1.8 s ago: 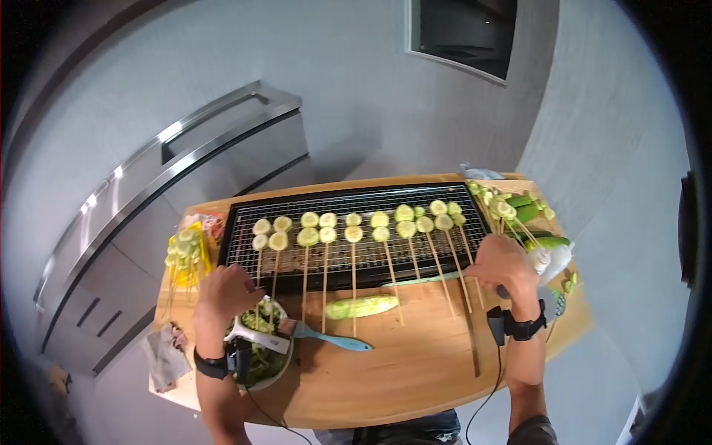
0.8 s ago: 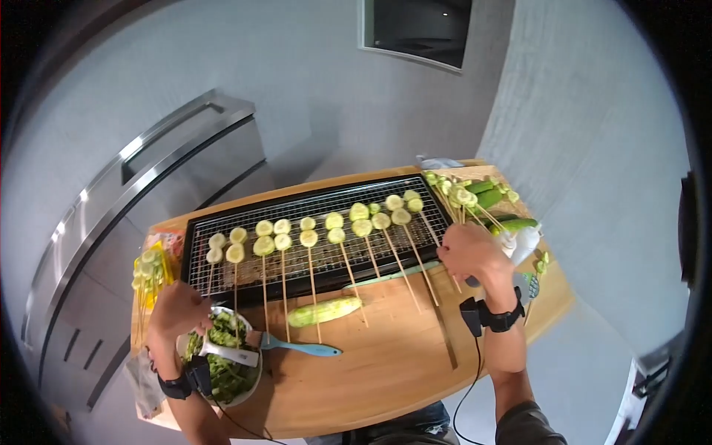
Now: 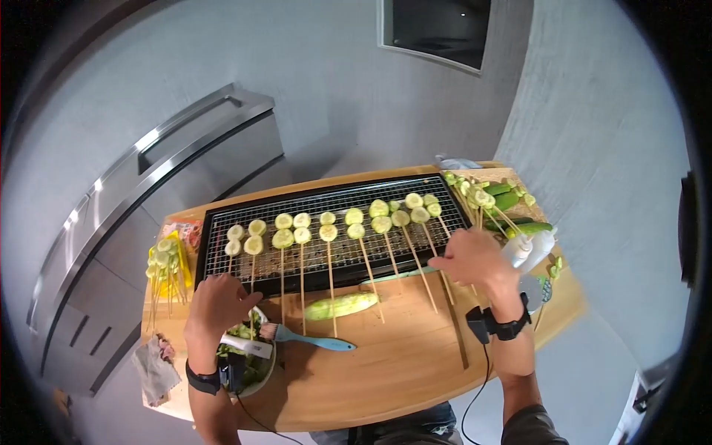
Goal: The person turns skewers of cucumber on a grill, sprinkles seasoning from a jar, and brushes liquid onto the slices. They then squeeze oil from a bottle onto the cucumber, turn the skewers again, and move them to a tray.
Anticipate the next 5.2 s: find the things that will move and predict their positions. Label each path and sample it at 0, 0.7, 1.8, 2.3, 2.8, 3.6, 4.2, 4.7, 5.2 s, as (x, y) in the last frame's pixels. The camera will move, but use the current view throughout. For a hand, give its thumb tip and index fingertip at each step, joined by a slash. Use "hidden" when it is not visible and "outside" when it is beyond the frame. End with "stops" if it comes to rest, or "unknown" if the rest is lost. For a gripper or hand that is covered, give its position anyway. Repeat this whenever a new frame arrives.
cucumber slice skewer: (254, 245) (243, 223) (257, 249) stops
cucumber slice skewer: (400, 218) (400, 218) (400, 218) (400, 218) (400, 218) (400, 219) (400, 218) (397, 202) (401, 217)
cucumber slice skewer: (419, 215) (419, 196) (417, 215) stops
left hand: (256, 294)/(244, 307) (240, 283)/(237, 298) (252, 296)/(243, 312) (280, 303)/(265, 309) (253, 291)/(241, 296) (277, 299)/(257, 298) (275, 287)/(264, 294) (266, 274)/(262, 283) (276, 295)/(265, 304)
right hand: (438, 259)/(456, 264) (446, 247)/(456, 253) (442, 252)/(452, 257) (417, 279)/(431, 276) (422, 276)/(430, 276) (414, 275)/(426, 275) (418, 268)/(428, 269) (420, 252)/(425, 256) (420, 271)/(431, 272)

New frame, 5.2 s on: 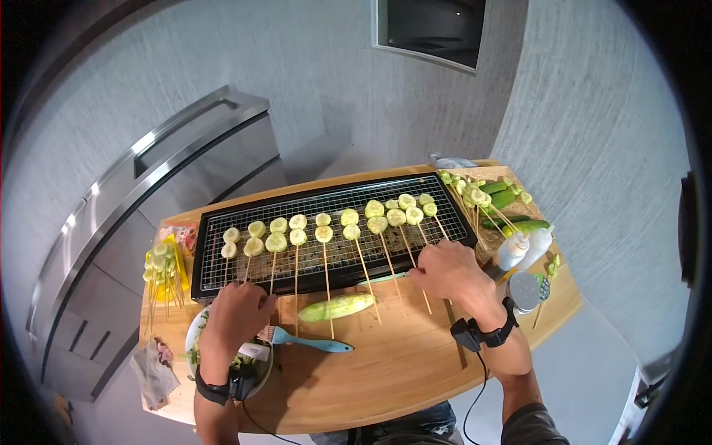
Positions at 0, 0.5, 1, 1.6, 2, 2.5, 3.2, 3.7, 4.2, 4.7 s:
cucumber slice skewer: (324, 234) (324, 234) (324, 234) (324, 234) (324, 234) (324, 234) (318, 209) (319, 230) stops
cucumber slice skewer: (352, 231) (352, 231) (352, 231) (352, 231) (352, 231) (352, 231) (356, 211) (355, 225) stops
left hand: (272, 298)/(262, 306) (287, 296)/(267, 308) (294, 298)/(283, 309) (293, 294)/(284, 305) (294, 305)/(282, 316) (321, 309)/(295, 317) (315, 303)/(309, 311) (320, 310)/(315, 315) (325, 314)/(310, 323) (221, 278)/(205, 286)
right hand: (417, 271)/(428, 272) (396, 283)/(410, 278) (400, 267)/(410, 270) (398, 270)/(405, 270) (398, 277)/(412, 282) (372, 297)/(392, 295) (378, 281)/(388, 284) (375, 288)/(383, 289) (371, 294)/(383, 298) (452, 238)/(464, 240)

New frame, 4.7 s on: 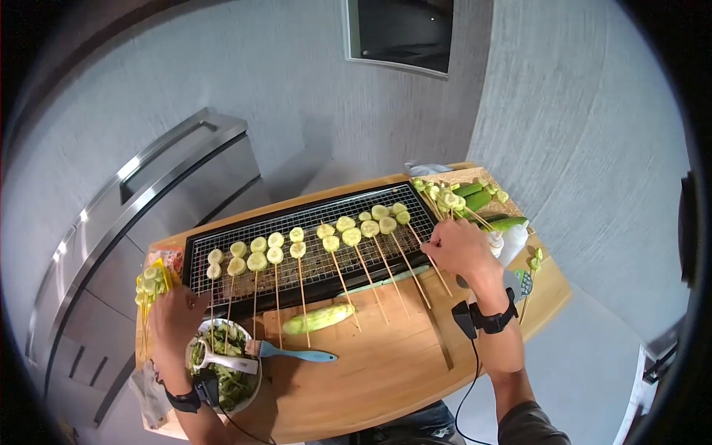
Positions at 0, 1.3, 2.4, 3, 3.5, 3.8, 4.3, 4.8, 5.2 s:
cucumber slice skewer: (214, 271) (190, 239) (211, 272) stops
cucumber slice skewer: (236, 266) (236, 266) (236, 266) (236, 266) (236, 266) (236, 266) (223, 239) (223, 252) (227, 265)
cucumber slice skewer: (387, 225) (387, 225) (387, 225) (387, 225) (387, 225) (387, 224) (384, 209) (386, 220) (387, 224)
cucumber slice skewer: (403, 217) (404, 181) (407, 216) stops
left hand: (207, 297)/(193, 305) (195, 292)/(196, 302) (211, 314)/(208, 327) (206, 317)/(201, 323) (239, 314)/(222, 318) (239, 313)/(228, 320) (219, 289)/(217, 300) (215, 296)/(217, 310) (225, 307)/(223, 324)
right hand: (425, 244)/(438, 244) (427, 222)/(434, 231) (431, 256)/(438, 255) (429, 259)/(442, 254) (404, 271)/(419, 268) (408, 272)/(420, 264) (413, 243)/(423, 247) (414, 252)/(423, 258) (409, 262)/(423, 265)

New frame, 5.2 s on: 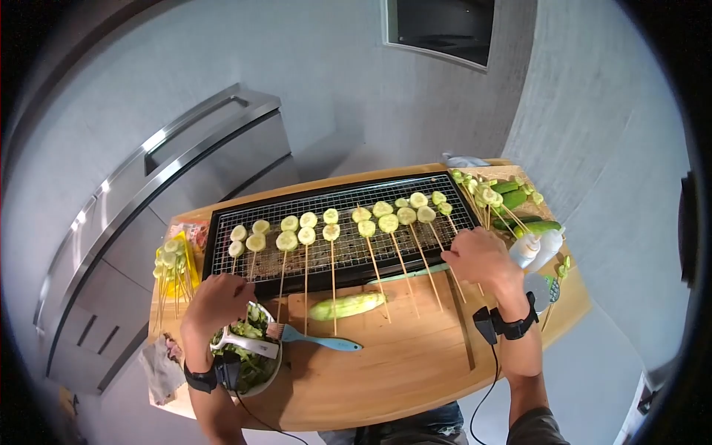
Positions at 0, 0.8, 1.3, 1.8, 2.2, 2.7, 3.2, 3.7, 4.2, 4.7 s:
cucumber slice skewer: (287, 240) (287, 241) (281, 220) (282, 227) (284, 239) stops
cucumber slice skewer: (406, 216) (407, 215) (408, 187) (406, 213) stops
left hand: (250, 287)/(246, 304) (286, 300)/(269, 306) (273, 276)/(267, 281) (273, 277)/(266, 286) (277, 291)/(267, 301) (300, 299)/(280, 304) (304, 297)/(291, 307) (297, 286)/(288, 297) (304, 300)/(288, 309) (351, 324)/(322, 326)
right hand: (446, 255)/(458, 260) (421, 275)/(437, 274) (431, 248)/(437, 255) (427, 260)/(436, 264) (422, 270)/(436, 275) (405, 283)/(420, 280) (408, 272)/(421, 275) (405, 268)/(412, 274) (402, 273)/(420, 276) (379, 297)/(401, 296)

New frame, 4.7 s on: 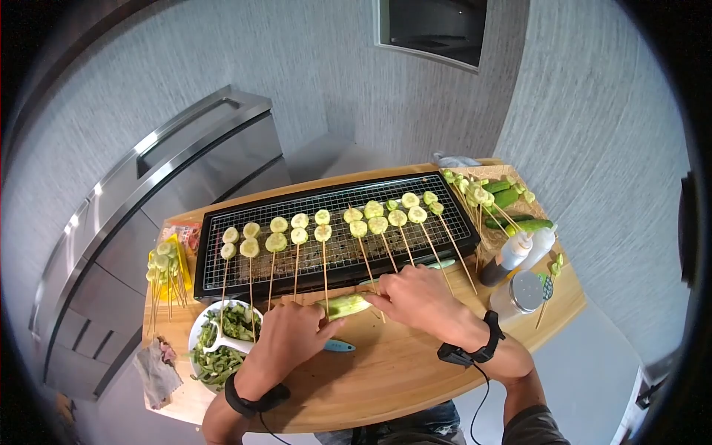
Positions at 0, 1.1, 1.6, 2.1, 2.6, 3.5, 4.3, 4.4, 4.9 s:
cucumber slice skewer: (249, 248) (249, 248) (249, 248) (249, 248) (249, 248) (249, 248) (249, 248) (249, 248) (250, 227)
cucumber slice skewer: (417, 215) (417, 215) (417, 215) (417, 215) (417, 215) (417, 215) (417, 215) (417, 215) (418, 199)
left hand: (344, 325)/(315, 327) (319, 302)/(313, 309) (325, 315)/(308, 324) (222, 285)/(205, 297) (223, 298)/(218, 310) (217, 288)/(217, 301) (235, 287)/(218, 297) (250, 289)/(232, 298) (247, 271)/(239, 282)
right hand: (371, 297)/(394, 296) (380, 282)/(388, 287) (376, 289)/(395, 295) (456, 246)/(467, 243) (454, 252)/(463, 251) (465, 241)/(471, 245) (434, 266)/(448, 257) (435, 267)/(446, 258) (438, 239)/(448, 243)

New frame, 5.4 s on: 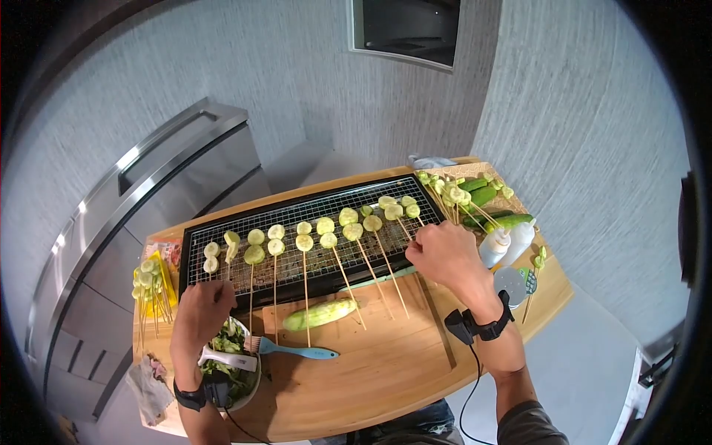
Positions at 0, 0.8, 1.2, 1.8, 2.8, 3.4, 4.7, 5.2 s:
cucumber slice skewer: (254, 255) (254, 255) (254, 255) (254, 255) (253, 254) (248, 241) (250, 256) (250, 256)
cucumber slice skewer: (276, 247) (276, 247) (276, 247) (276, 247) (276, 247) (276, 247) (269, 220) (278, 245)
cucumber slice skewer: (353, 231) (353, 231) (353, 231) (353, 231) (353, 231) (353, 231) (347, 212) (349, 231)
cucumber slice skewer: (373, 222) (373, 222) (373, 222) (373, 222) (372, 223) (371, 208) (371, 222) (371, 222)
left hand: (228, 289)/(225, 301) (226, 304)/(219, 315) (227, 305)/(222, 323) (253, 304)/(233, 319) (261, 309)/(243, 317) (243, 290)/(240, 297) (265, 296)/(260, 306) (277, 311)/(267, 319)
right hand: (416, 248)/(425, 250) (399, 272)/(410, 269) (395, 277)/(407, 274) (398, 272)/(410, 277) (397, 272)/(410, 275) (394, 258)/(401, 264) (376, 270)/(386, 273) (371, 282)/(388, 286)

